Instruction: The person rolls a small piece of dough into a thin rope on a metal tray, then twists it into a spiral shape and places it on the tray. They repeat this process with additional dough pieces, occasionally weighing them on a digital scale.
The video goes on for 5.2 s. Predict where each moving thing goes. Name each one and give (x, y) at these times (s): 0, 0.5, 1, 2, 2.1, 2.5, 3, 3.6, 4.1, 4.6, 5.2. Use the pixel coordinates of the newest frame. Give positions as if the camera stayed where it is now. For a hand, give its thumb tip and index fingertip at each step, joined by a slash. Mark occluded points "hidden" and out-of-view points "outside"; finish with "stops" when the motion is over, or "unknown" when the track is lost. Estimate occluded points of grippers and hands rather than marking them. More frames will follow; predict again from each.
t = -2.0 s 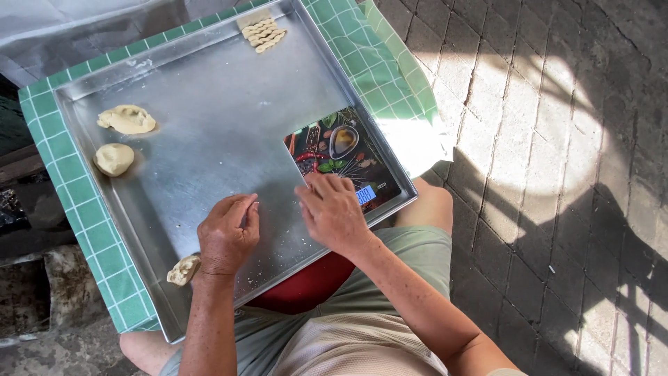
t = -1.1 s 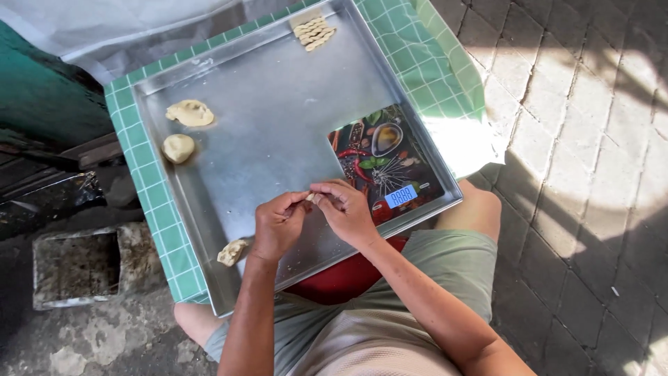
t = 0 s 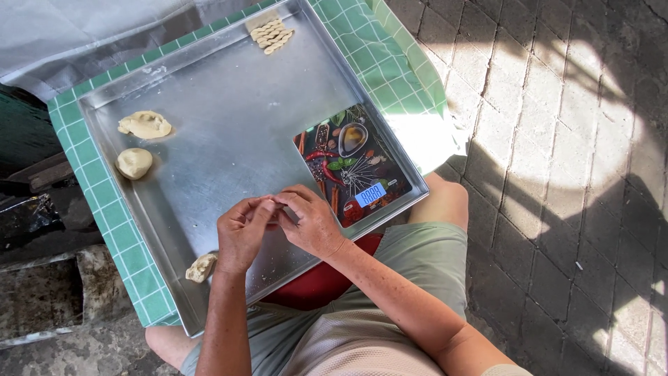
small dough piece: (278, 206) (274, 205) (269, 208) (349, 173) (349, 173) (349, 173) (349, 173) (346, 174) (290, 202) (287, 213) (327, 199)
left hand: (270, 201)/(274, 198) (264, 199)/(272, 198) (279, 210)/(275, 199) (232, 199)/(235, 179) (232, 197)/(236, 179) (235, 197)/(240, 181) (239, 198)/(241, 181) (261, 204)/(258, 187) (285, 210)/(282, 197) (285, 213)/(285, 208) (191, 230)/(187, 226)
right hand: (277, 209)/(274, 198) (276, 211)/(273, 199) (276, 213)/(271, 202) (402, 152)/(399, 137) (413, 151)/(411, 138) (412, 155)/(409, 146) (393, 157)/(385, 146) (352, 180)/(342, 171) (290, 210)/(285, 200) (287, 217)/(286, 215) (324, 205)/(326, 201)

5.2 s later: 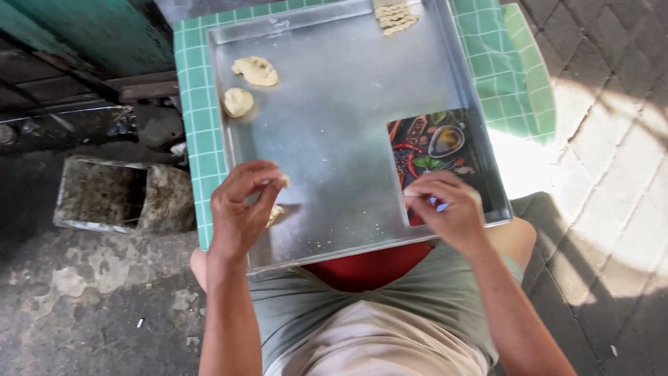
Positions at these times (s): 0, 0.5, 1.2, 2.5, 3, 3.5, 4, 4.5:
small dough piece: (410, 192) (429, 181) (429, 181) (417, 188) (375, 225) (374, 227) (384, 235) (437, 179)
left hand: (280, 179)/(279, 174) (269, 223)/(270, 209) (269, 216)/(273, 205) (293, 220)/(304, 213) (371, 228)/(374, 221) (367, 230)/(368, 227) (326, 203)/(332, 200) (272, 223)/(268, 197)
right hand: (405, 196)/(409, 193) (444, 170)/(444, 152) (474, 175)/(468, 165) (415, 190)/(414, 186) (375, 233)/(374, 222) (371, 234)/(372, 221) (381, 237)/(380, 236) (443, 172)/(438, 170)

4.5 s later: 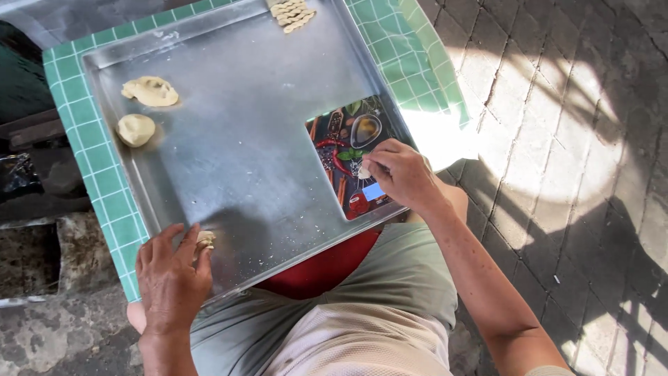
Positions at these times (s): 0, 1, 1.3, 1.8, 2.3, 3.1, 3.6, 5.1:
small dough piece: (364, 170) (363, 168) (363, 168) (358, 171) (254, 186) (264, 184) stops
left hand: (207, 250)/(196, 225) (198, 252)/(201, 228) (200, 253)/(201, 235) (236, 243)/(243, 232) (267, 185)/(261, 171) (270, 185)/(266, 173) (255, 178)/(253, 171) (265, 182)/(261, 169)
right hand: (368, 162)/(365, 161) (383, 155)/(378, 150) (383, 156)/(377, 150) (359, 176)/(361, 167) (264, 190)/(257, 184) (266, 190)/(264, 173) (267, 185)/(263, 177) (272, 185)/(267, 179)

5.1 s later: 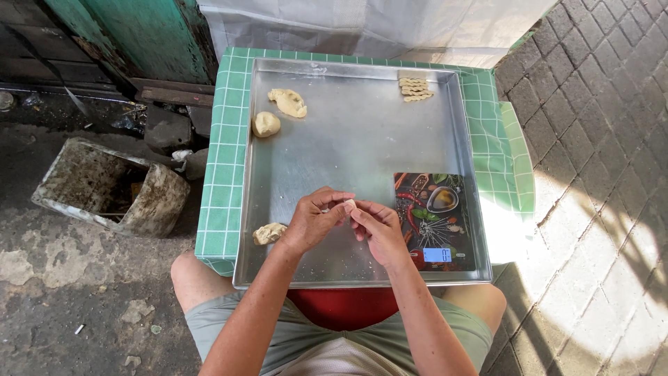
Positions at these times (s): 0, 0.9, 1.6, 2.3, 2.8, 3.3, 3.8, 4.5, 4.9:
right hand: (353, 212)/(348, 205) (358, 207)/(360, 196) (353, 217)/(349, 206) (353, 207)/(353, 208) (359, 206)/(359, 219) (359, 198)/(357, 210) (354, 206)/(353, 204) (361, 199)/(355, 213) (356, 200)/(352, 212)

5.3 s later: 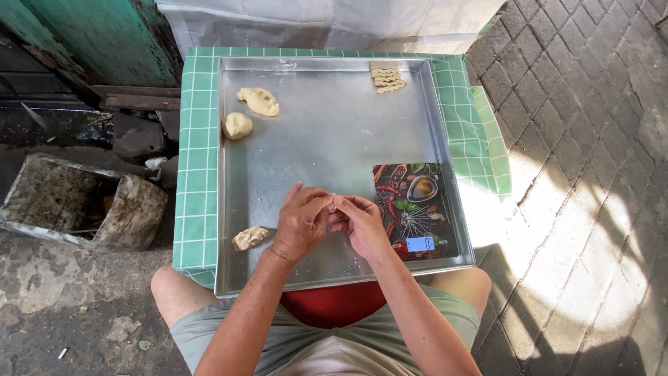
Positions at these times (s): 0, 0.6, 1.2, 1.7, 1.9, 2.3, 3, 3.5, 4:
left hand: (330, 204)/(333, 203) (334, 206)/(333, 200) (334, 205)/(330, 185) (326, 202)/(332, 201) (331, 200)/(329, 188) (333, 202)/(335, 199) (325, 197)/(323, 195) (327, 199)/(327, 199) (335, 208)/(333, 197)

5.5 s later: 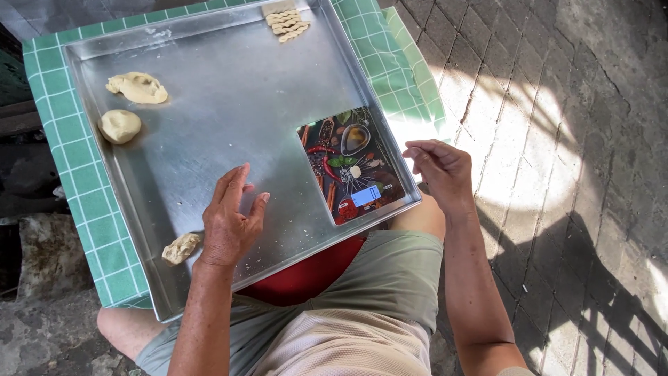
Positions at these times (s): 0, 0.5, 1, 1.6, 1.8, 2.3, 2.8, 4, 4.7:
left hand: (266, 194)/(248, 169) (266, 194)/(250, 172) (266, 195)/(251, 172) (173, 222)/(167, 212) (154, 255)/(149, 247) (171, 254)/(171, 251) (175, 256)/(173, 253) (189, 253)/(185, 246) (189, 259)/(185, 250)
right hand: (412, 148)/(407, 144) (398, 153)/(393, 148) (395, 153)/(390, 149) (309, 208)/(306, 208) (235, 236)/(231, 237) (199, 243)/(195, 241) (197, 245)/(197, 239) (213, 219)/(214, 222) (352, 172)/(353, 173)

